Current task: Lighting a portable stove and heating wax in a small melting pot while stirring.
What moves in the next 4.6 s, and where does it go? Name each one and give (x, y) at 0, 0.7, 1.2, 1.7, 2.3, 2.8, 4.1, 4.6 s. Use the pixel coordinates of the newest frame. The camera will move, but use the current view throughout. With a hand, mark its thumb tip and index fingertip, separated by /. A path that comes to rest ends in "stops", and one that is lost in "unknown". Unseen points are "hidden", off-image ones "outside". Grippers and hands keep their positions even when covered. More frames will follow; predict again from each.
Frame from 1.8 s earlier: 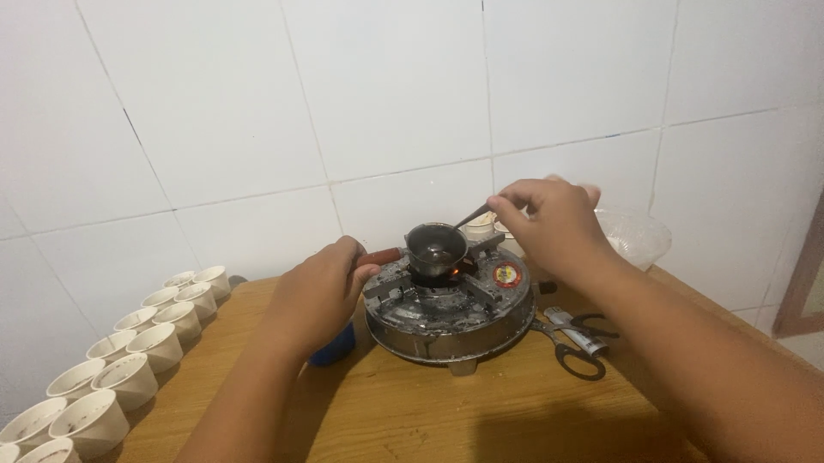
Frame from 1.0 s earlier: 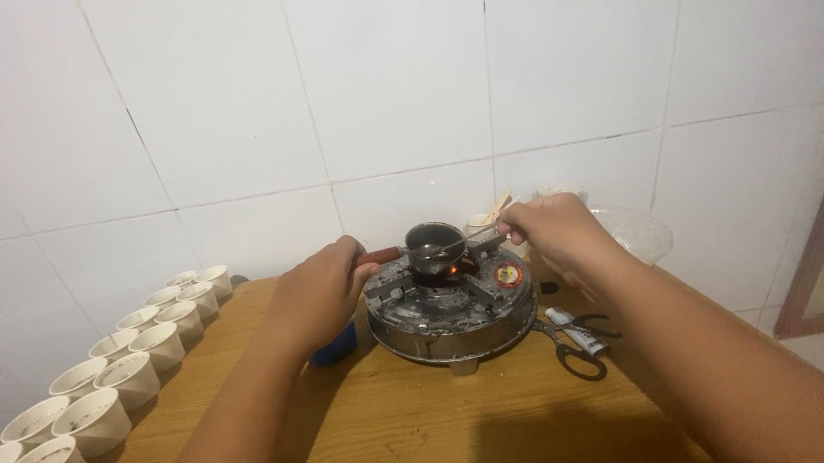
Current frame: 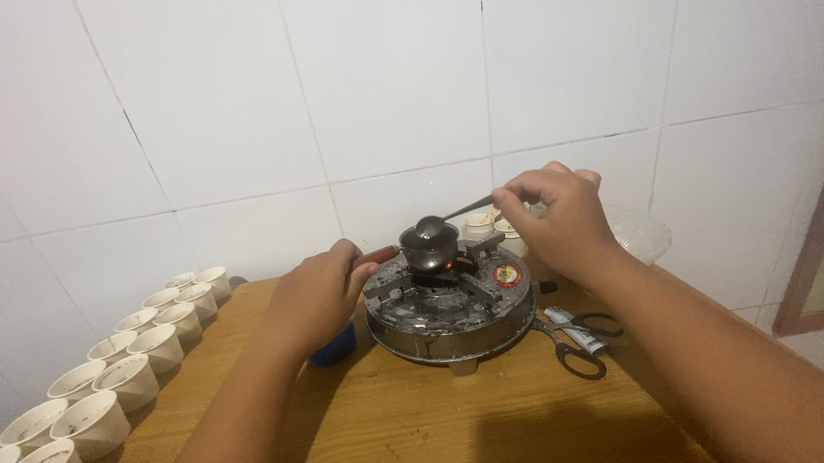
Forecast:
metal stirring spoon: (463, 211) (466, 244) (471, 247) (471, 247) (471, 247) (464, 236) (472, 235) (463, 235)
left hand: (372, 263)/(356, 270) (375, 276)/(359, 283) (384, 278)/(369, 265) (378, 288)/(368, 284) (379, 292)/(374, 261) (376, 292)/(375, 271) (375, 273)/(366, 276) (373, 268)/(361, 271)
right hand: (500, 189)/(498, 209) (497, 222)/(503, 247) (510, 200)/(523, 233) (518, 235)/(528, 239) (470, 232)/(475, 210) (480, 227)/(466, 219) (488, 210)/(490, 218) (489, 218)/(491, 240)

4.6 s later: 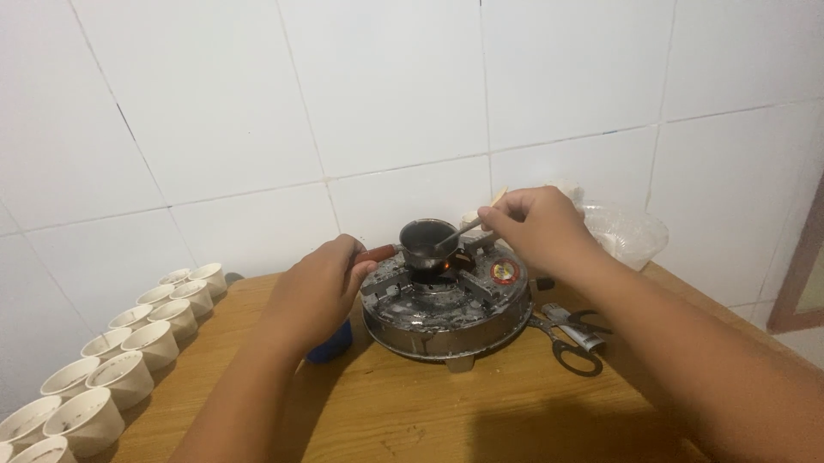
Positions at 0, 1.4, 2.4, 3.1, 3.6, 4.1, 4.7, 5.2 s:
black stove control knob: (545, 283) (537, 278) (528, 275) (525, 272) stops
left hand: (370, 265)/(358, 267) (363, 255)/(352, 266) (360, 254)/(348, 267) (361, 255)/(346, 265) (362, 259)/(347, 265) (375, 267)/(360, 278) (374, 294)/(369, 270) (368, 290)/(364, 274)
right hand: (487, 215)/(489, 237) (555, 276)/(549, 273) (559, 282)/(549, 283) (543, 286)/(533, 281) (529, 270)/(525, 269) (529, 274)/(523, 272) stops

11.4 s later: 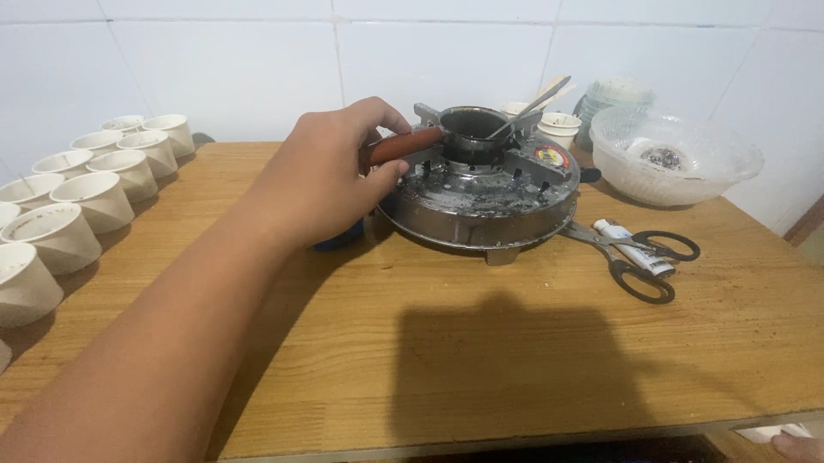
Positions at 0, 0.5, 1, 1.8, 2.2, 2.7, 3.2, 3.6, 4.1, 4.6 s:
small metal melting pot with wooden handle: (472, 135) (472, 135) (472, 135) (472, 135) (472, 135) (472, 135) (486, 127) (466, 62) (361, 32) (279, 104)
metal stirring spoon: (525, 112) (525, 112) (525, 112) (525, 112) (525, 112) (525, 112) (525, 112) (519, 27) outside (320, 80)
left hand: (394, 169)/(402, 143) (396, 169)/(403, 147) (397, 169)/(404, 143) (410, 175)/(407, 137) (413, 175)/(404, 141) (424, 154)/(402, 124) (415, 141)/(393, 139) (370, 95)/(351, 88) (257, 73)/(235, 76) (217, 132)/(192, 141)

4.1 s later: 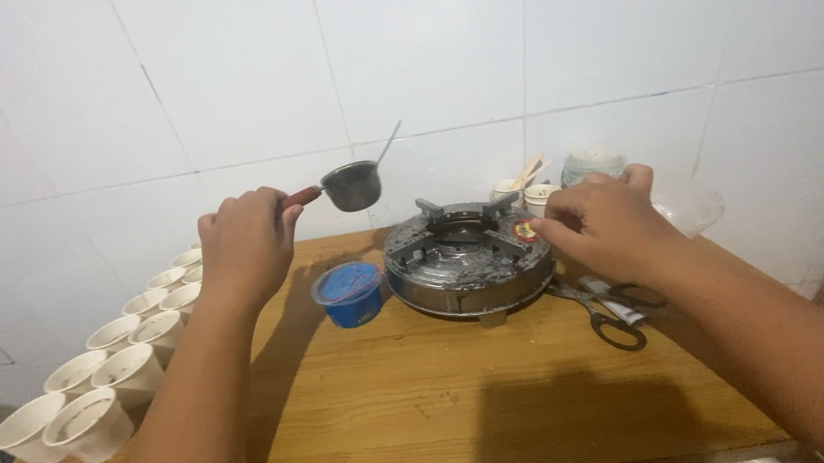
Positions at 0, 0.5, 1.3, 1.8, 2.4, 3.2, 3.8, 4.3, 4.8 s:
small metal melting pot with wooden handle: (352, 186) (308, 230) (315, 246) (323, 241) stops
metal stirring spoon: (386, 148) (337, 204) (339, 220) (351, 210) stops
left hand: (294, 210)/(281, 212) (271, 246)/(255, 254) (288, 269)/(274, 277) (316, 219)/(295, 217) (394, 254)/(387, 253) (393, 257)/(384, 256) (393, 256)/(385, 257) (288, 253)/(252, 293) (276, 225)/(271, 232)
right hand: (538, 221)/(554, 240) (522, 257)/(551, 262) (522, 265)/(552, 264) (533, 233)/(561, 245) (546, 246)/(571, 252) (531, 233)/(542, 204) (545, 203)/(532, 204) (577, 243)/(598, 247) (567, 234)/(601, 238)

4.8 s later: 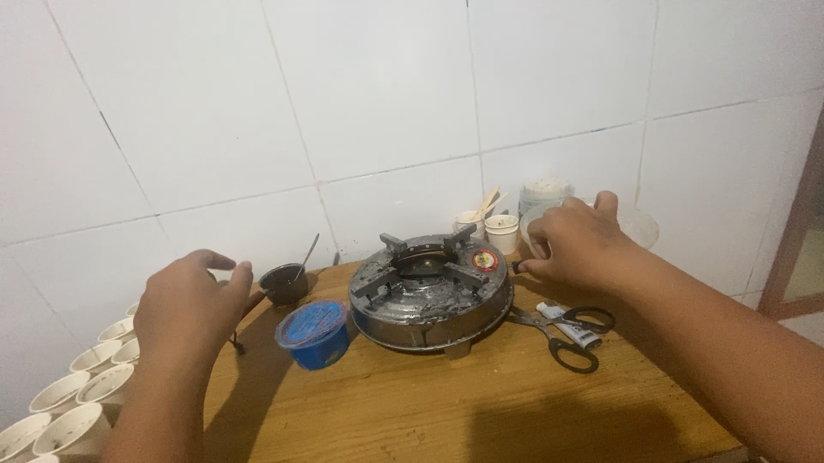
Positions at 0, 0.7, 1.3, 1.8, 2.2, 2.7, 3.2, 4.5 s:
small metal melting pot with wooden handle: (283, 284) (283, 284) (283, 287) (284, 263) (283, 261) (329, 228) (398, 226) (416, 253)
metal stirring spoon: (306, 257) (306, 257) (307, 259) (307, 234) (308, 233) (357, 196) (433, 203) (455, 239)
left hand: (239, 268)/(235, 275) (247, 278)/(231, 276) (259, 313)/(241, 317) (246, 288)/(235, 297) (247, 286)/(234, 292) (284, 257)/(275, 263) (347, 264)/(339, 266) (368, 292)/(349, 254)
right hand: (525, 262)/(555, 265) (530, 258)/(523, 269) (529, 262)/(524, 258) (525, 278)/(527, 272) stops

